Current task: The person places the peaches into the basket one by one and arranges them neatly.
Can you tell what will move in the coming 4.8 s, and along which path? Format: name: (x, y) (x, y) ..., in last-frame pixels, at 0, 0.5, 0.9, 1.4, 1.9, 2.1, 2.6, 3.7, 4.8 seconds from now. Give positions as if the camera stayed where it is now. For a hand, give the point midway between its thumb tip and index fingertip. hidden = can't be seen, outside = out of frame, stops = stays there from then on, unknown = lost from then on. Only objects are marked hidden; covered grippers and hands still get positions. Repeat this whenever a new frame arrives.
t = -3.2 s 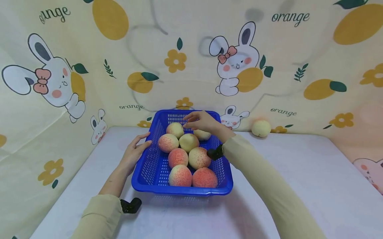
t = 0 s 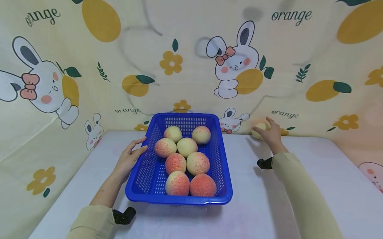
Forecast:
pale yellow peach: (260, 130) (260, 130) (260, 133) (260, 139) (257, 144) (255, 146) (250, 148) (237, 138) (204, 137)
right hand: (264, 122) (265, 127) (263, 130) (262, 135) (260, 140) (257, 142) (252, 144) (239, 134) (206, 135)

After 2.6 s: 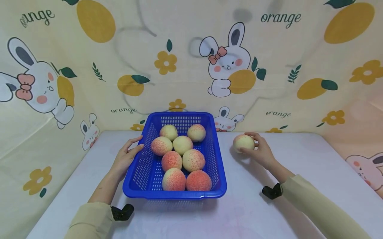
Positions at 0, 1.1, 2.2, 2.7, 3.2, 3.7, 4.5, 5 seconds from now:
pale yellow peach: (244, 145) (230, 134) (198, 134) (180, 145) (170, 156) (162, 160) (153, 171) (153, 171)
right hand: (246, 141) (232, 131) (201, 132) (180, 145) (170, 155) (161, 158) (172, 156) (185, 149)

